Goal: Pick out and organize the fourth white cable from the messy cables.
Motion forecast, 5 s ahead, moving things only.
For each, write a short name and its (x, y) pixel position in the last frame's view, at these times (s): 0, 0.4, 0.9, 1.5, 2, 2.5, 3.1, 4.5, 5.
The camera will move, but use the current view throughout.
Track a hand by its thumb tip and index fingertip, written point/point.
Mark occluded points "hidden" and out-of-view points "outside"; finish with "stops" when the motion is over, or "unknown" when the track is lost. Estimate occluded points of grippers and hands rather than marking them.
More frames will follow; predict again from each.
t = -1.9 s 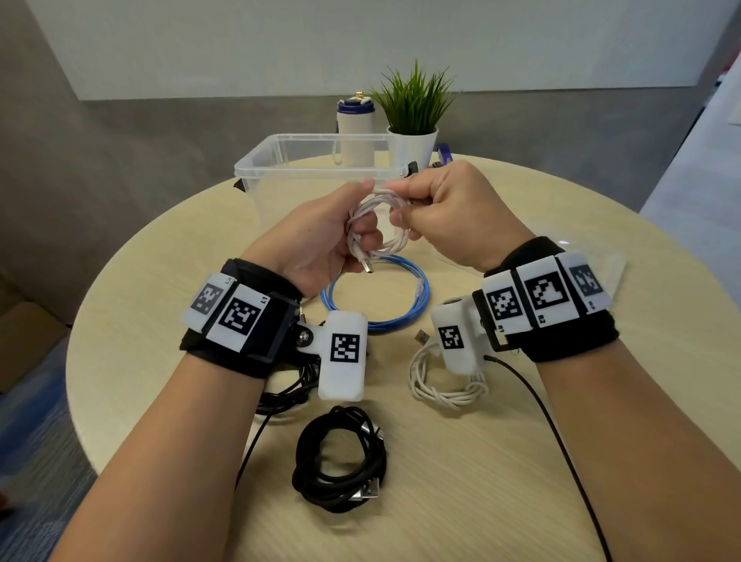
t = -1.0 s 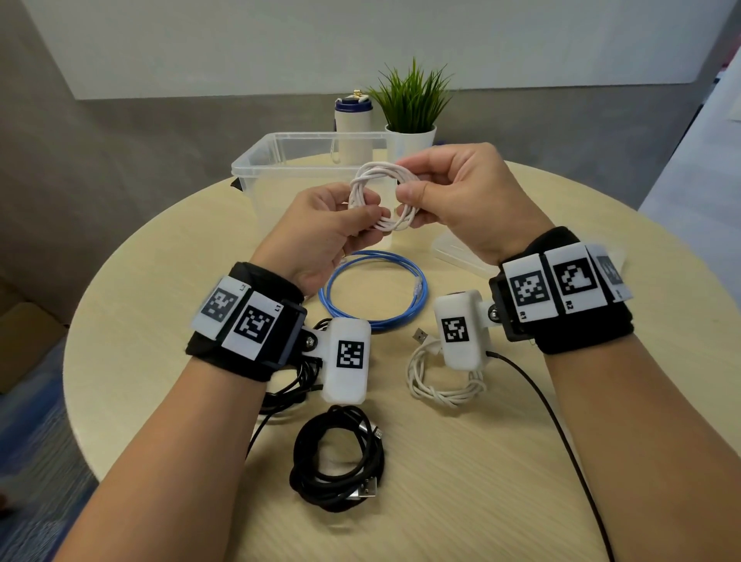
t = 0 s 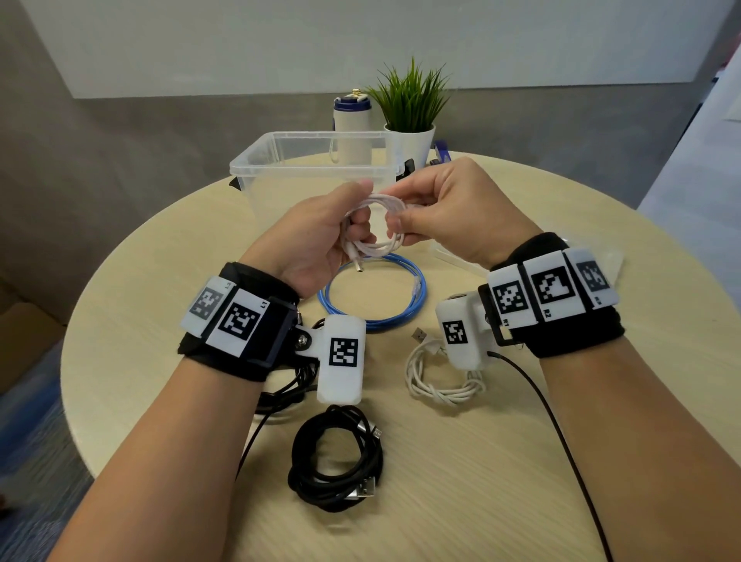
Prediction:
coiled white USB cable: (375, 227) (375, 238) (372, 213) (376, 200) (392, 206) (387, 181) (395, 166) (412, 207) (402, 205)
left hand: (369, 184)/(360, 216) (381, 205)/(362, 221) (348, 172)/(351, 200) (349, 160)/(353, 196) (369, 183)/(386, 195) (363, 172)/(359, 178) (352, 187)/(368, 186) (399, 213)/(394, 217) (382, 203)/(381, 188)
right hand: (388, 221)/(376, 196) (406, 190)/(396, 179) (400, 199)/(399, 187) (399, 187)/(397, 180) (400, 192)/(387, 193) (386, 195)/(388, 190) (398, 176)/(403, 174) (423, 202)/(412, 207) (409, 208)/(401, 212)

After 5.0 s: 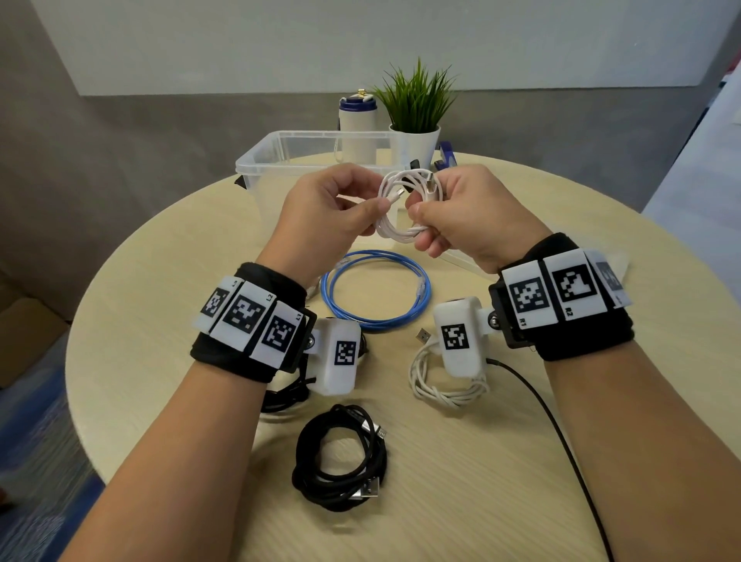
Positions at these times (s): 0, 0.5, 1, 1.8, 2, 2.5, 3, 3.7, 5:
coiled white USB cable: (409, 205) (402, 210) (403, 212) (395, 206) (395, 204) (396, 205) (388, 212) (387, 213) (482, 327)
blue ethernet cable: (376, 290) (376, 290) (376, 290) (376, 290) (376, 290) (376, 290) (376, 290) (376, 290) (400, 298)
left hand: (389, 203)/(388, 188) (380, 201)/(372, 202) (385, 211)/(378, 214) (372, 214)/(359, 195) (372, 207)/(363, 190) (374, 200)/(354, 192) (375, 212)/(367, 206) (362, 209)/(358, 208) (389, 330)/(372, 326)
right hand: (415, 208)/(407, 212) (404, 215)/(400, 217) (405, 214)/(403, 218) (400, 207)/(398, 209) (401, 205)/(393, 204) (399, 211)/(392, 207) (386, 220)/(388, 221) (391, 210)/(390, 224) (485, 315)/(487, 306)

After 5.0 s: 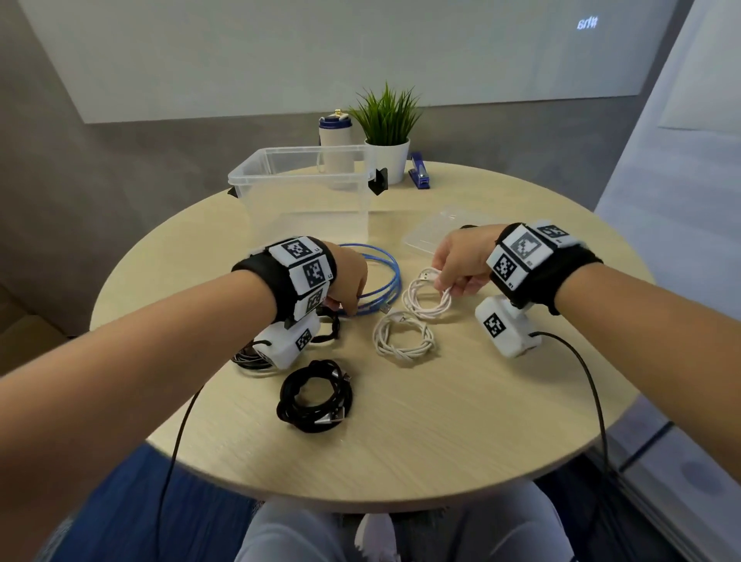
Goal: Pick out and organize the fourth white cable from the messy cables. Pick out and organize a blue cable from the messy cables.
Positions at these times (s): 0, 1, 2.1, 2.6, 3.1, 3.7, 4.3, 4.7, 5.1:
blue ethernet cable: (365, 278) (357, 200) (358, 176) (359, 175) (362, 155) (365, 151) (360, 197) (357, 206) (363, 217)
left hand: (358, 307)/(345, 305) (298, 115)/(304, 140) (316, 142)/(323, 160) (357, 190)/(353, 209) (339, 205)/(314, 175) (296, 163)/(314, 167) (291, 143)/(306, 175) (335, 187)/(314, 171) (315, 210)/(331, 184)
right hand: (439, 291)/(439, 283) (389, 248)/(377, 235) (387, 163)/(379, 148) (390, 156)/(373, 137) (397, 101)/(411, 129) (411, 113)/(427, 145) (400, 141)/(421, 170) (385, 154)/(404, 180) (379, 154)/(386, 178)

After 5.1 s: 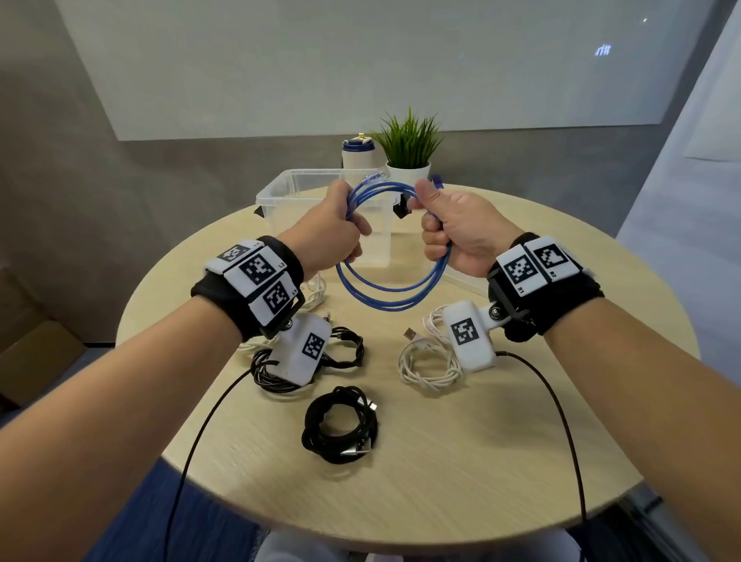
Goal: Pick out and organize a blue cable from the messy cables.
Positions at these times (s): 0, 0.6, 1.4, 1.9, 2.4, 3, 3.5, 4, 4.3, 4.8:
blue ethernet cable: (394, 243) (397, 228) (398, 231) (403, 240) (389, 232) (410, 221) (406, 215) (389, 209) (387, 216) (398, 223)
left hand: (344, 235)/(361, 209) (368, 179)/(362, 207) (367, 197)/(368, 216) (374, 188)/(375, 209) (346, 175)/(357, 205) (330, 212)/(336, 230) (319, 176)/(333, 201) (371, 193)/(372, 204) (320, 160)/(358, 208) (363, 176)/(359, 216)
right hand: (411, 182)/(416, 206) (432, 188)/(423, 179) (471, 173)/(469, 166) (432, 182)/(423, 186) (419, 190)/(416, 211) (453, 177)/(450, 199) (463, 174)/(458, 194) (433, 188)/(430, 205) (429, 186)/(409, 201) (440, 178)/(437, 180)

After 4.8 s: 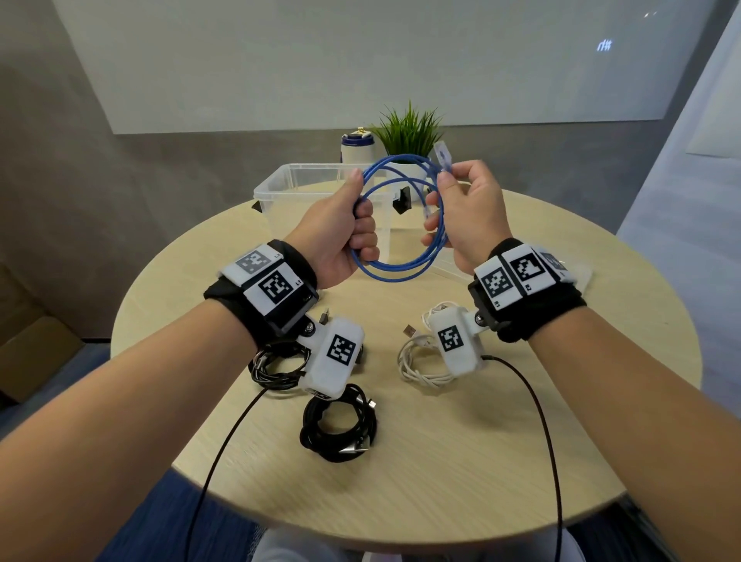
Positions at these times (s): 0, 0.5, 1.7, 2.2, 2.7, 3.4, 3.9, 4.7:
blue ethernet cable: (398, 218) (399, 234) (402, 243) (410, 230) (396, 225) (403, 219) (399, 229) (413, 235)
left hand: (363, 170)/(359, 211) (372, 185)/(357, 224) (375, 195)/(364, 235) (376, 179)/(366, 221) (337, 175)/(370, 210) (321, 209)/(329, 203) (382, 219)/(353, 215) (371, 198)/(372, 215)
right hand: (441, 172)/(438, 175) (483, 166)/(480, 164) (483, 166)/(470, 176) (443, 179)/(428, 194) (413, 185)/(408, 204) (438, 178)/(435, 204) (438, 175)/(431, 212) (451, 202)/(450, 210)

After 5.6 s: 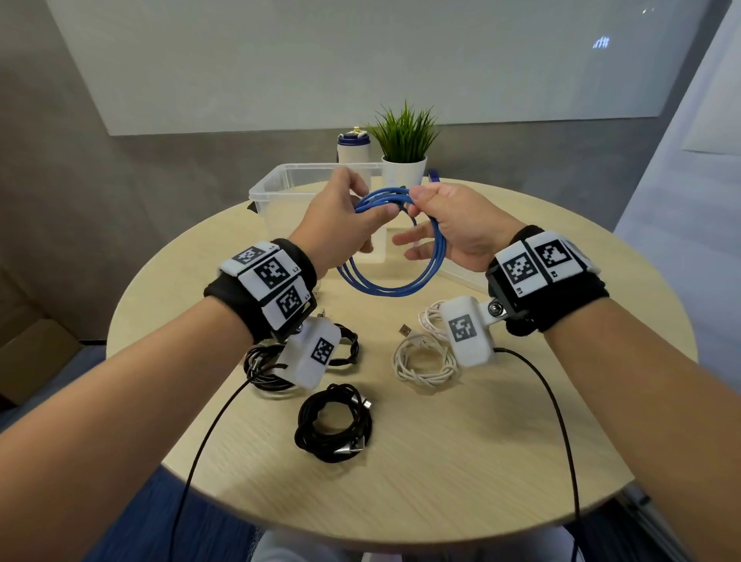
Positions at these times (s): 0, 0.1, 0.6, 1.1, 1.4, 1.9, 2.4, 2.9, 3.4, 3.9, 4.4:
blue ethernet cable: (391, 241) (389, 242) (374, 258) (370, 257) (379, 242) (388, 234) (383, 264) (378, 261) (407, 233) (389, 222) (397, 212)
left hand: (396, 200)/(370, 198) (396, 199)/(378, 210) (376, 203)/(367, 232) (364, 208)/(356, 232) (357, 190)/(360, 215) (359, 181)/(357, 211) (393, 205)/(380, 233) (392, 210)/(381, 232) (361, 244)/(359, 238) (348, 208)/(345, 216) (369, 213)/(371, 215)
right hand: (407, 187)/(400, 206) (405, 190)/(391, 207) (420, 211)/(419, 208) (409, 218)/(416, 220) (393, 223)/(406, 219) (403, 216)/(415, 197) (389, 233)/(383, 213) (392, 229)/(376, 227) (428, 201)/(413, 206) (412, 198)/(400, 202) (422, 189)/(411, 189)

